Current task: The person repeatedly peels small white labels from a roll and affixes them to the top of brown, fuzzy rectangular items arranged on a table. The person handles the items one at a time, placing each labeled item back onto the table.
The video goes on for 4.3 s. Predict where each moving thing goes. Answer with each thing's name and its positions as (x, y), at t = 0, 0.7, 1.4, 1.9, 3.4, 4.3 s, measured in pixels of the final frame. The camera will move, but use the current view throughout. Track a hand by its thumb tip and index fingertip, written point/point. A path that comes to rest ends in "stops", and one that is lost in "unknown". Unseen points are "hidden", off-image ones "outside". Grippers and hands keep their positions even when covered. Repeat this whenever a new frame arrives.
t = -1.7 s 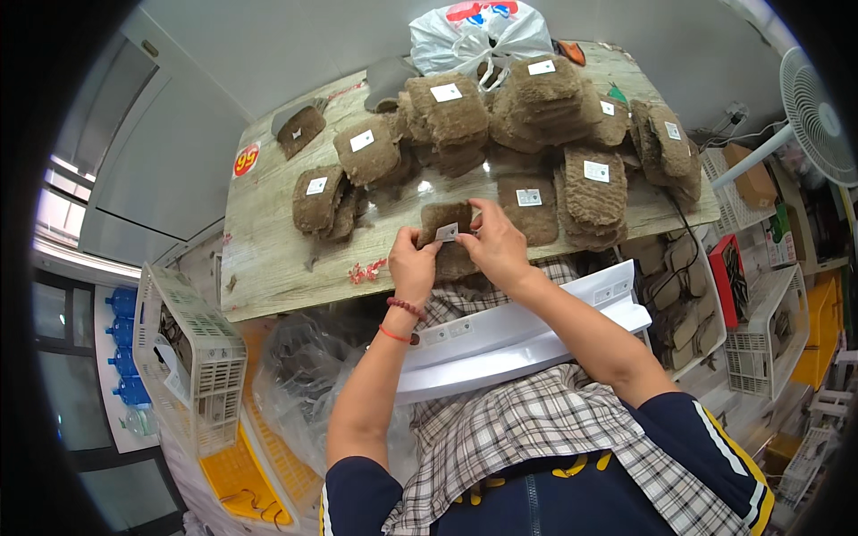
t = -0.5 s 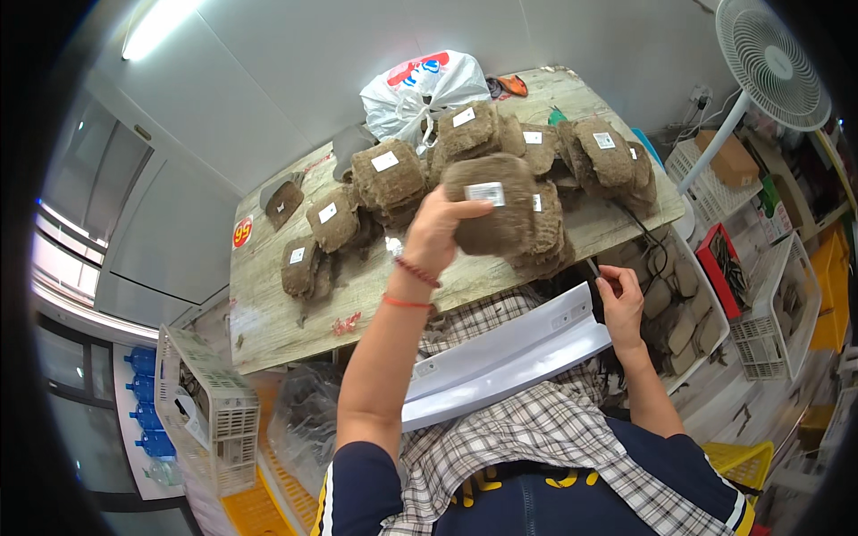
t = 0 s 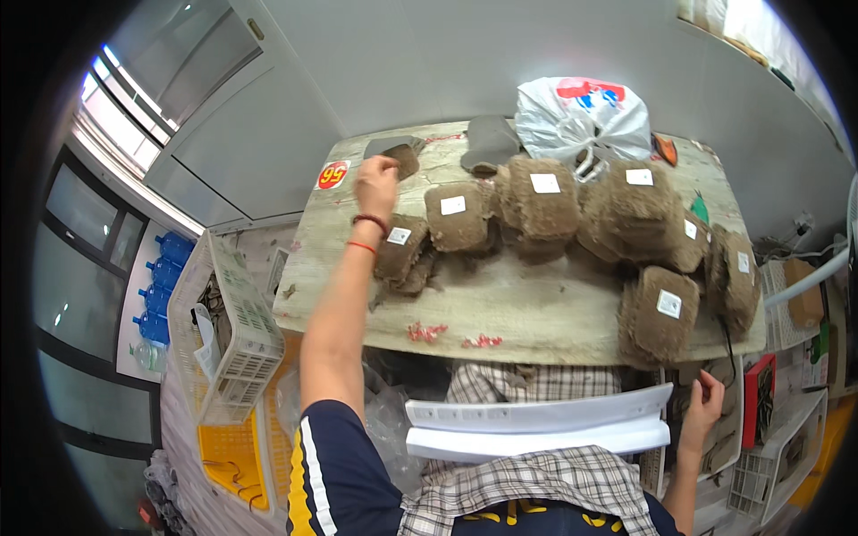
brown fuzzy pad: (399, 162) (394, 172) (500, 304) (467, 294) (552, 319) (552, 319)
small white label: hidden hidden hidden (496, 379) (497, 380) (545, 362)
left hand: (390, 171)/(391, 166) (398, 178)/(394, 139) (488, 298)/(512, 277) (467, 292)/(472, 280) (478, 378)/(484, 371) (488, 377)/(491, 373)
right hand: (699, 384)/(703, 375) (718, 402)/(721, 399) (576, 296)/(567, 288) (552, 313)/(560, 299) (521, 388)/(517, 379) (564, 357)/(562, 357)

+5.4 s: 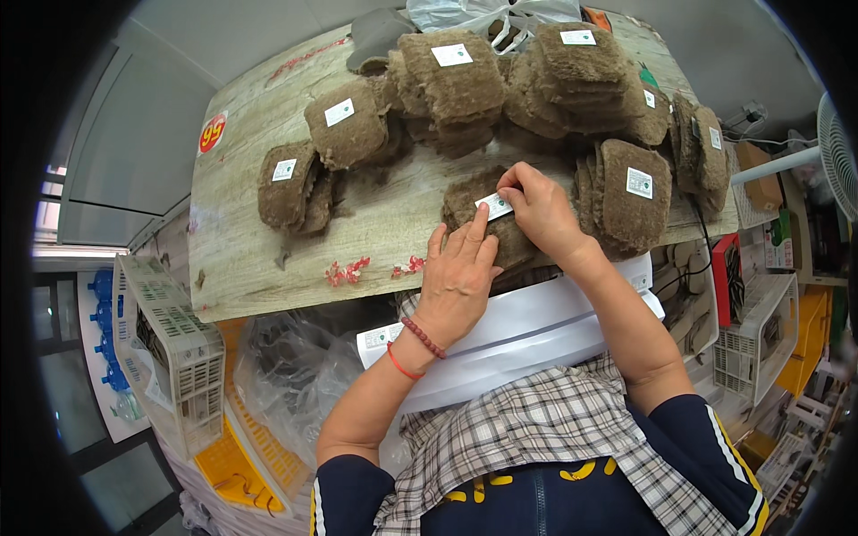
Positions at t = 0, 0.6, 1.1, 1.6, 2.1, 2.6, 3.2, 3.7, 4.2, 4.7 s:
brown fuzzy pad: (488, 217) (489, 212) (487, 213) (491, 211) (616, 179) stops
brown fuzzy pad: hidden hidden hidden (488, 275) (488, 275) (488, 275) (488, 275) (488, 233) (486, 231) (484, 226)
small white label: (493, 206) (495, 206) (489, 200) (498, 201) (620, 169) stops
small white label: (434, 355) (434, 355) (434, 355) (434, 355) (434, 355) (434, 356) (492, 207) (488, 216) stops
left hand: (493, 270)/(493, 239) (501, 274)/(497, 226) (457, 278)/(453, 243) (407, 339)/(399, 317) (415, 333)/(415, 323) (420, 326)/(422, 319) (476, 275)/(480, 244) (479, 274)/(482, 244) (485, 275)/(481, 235) (505, 277)/(487, 220)
right hand: (504, 189)/(509, 185) (516, 191)/(524, 172) (502, 187)/(516, 175) (524, 182)/(532, 180) (488, 298)/(481, 284) (462, 330)/(455, 327) (501, 190)/(503, 190) (496, 200)/(498, 200) (497, 203)/(500, 203) (493, 216)/(501, 171)

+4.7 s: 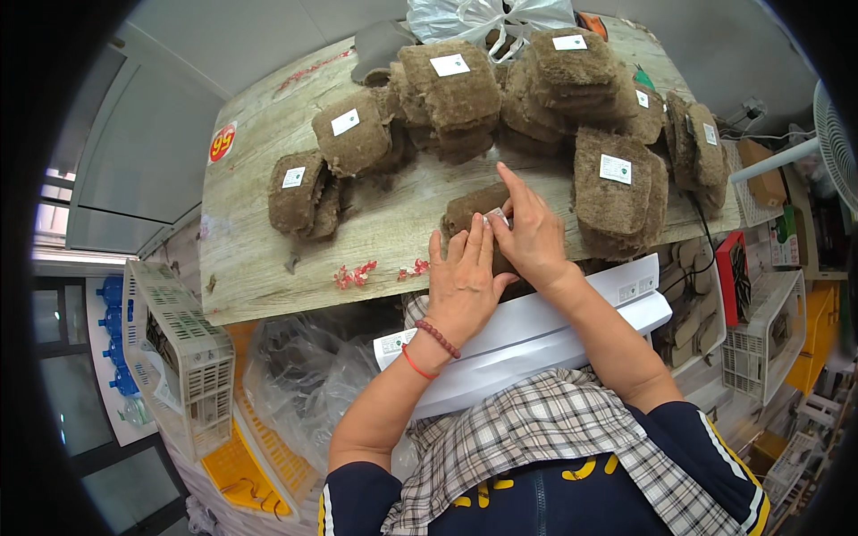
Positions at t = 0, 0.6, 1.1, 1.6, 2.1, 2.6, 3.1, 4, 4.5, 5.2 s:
brown fuzzy pad: (485, 228) (490, 226) (597, 184) (597, 184) (597, 184) (597, 184) (597, 184) (597, 184) hidden hidden
brown fuzzy pad: hidden hidden (485, 238) (485, 238) (485, 238) (485, 238) (487, 239) (486, 235) (603, 162) (610, 180)
small white label: (495, 217) (492, 212) (598, 173) (598, 173) (598, 173) (598, 173) (598, 173) (598, 173) hidden hidden
small white label: hidden hidden (421, 329) (421, 335) (465, 277) (491, 222) (491, 226) (487, 224) (609, 147) (621, 167)
left hand: (508, 279)/(489, 223) (449, 273)/(442, 243) (403, 338)/(403, 323) (405, 334)/(408, 325) (393, 322)/(397, 311) (474, 278)/(479, 248) (481, 283)/(480, 248) (494, 278)/(481, 229) (393, 343)/(384, 319) (387, 343)/(395, 335)
right hand: (495, 219)/(502, 174) (504, 193)/(515, 187) (545, 209)/(543, 183) (442, 336)/(433, 332) (483, 274)/(483, 272) (501, 211)/(503, 211) (501, 214)/(504, 216) (499, 204)/(515, 190) (640, 135)/(648, 129) (420, 346)/(405, 344)

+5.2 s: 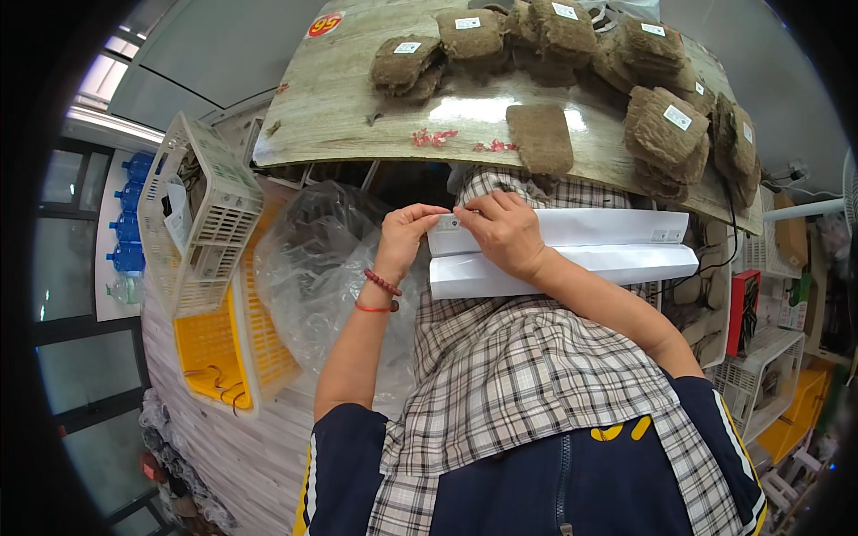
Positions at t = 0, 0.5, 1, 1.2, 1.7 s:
small white label: (449, 222) (446, 226) (528, 156) (543, 132) (538, 146)
left hand: (436, 215)/(447, 211) (435, 218)/(445, 213) (431, 200)/(438, 190) (505, 169)/(513, 151) (524, 176)/(531, 155)
right hand: (471, 221)/(460, 211) (465, 223)/(463, 217) (543, 151)/(540, 153) (559, 122)/(558, 126) (549, 126)/(550, 130)

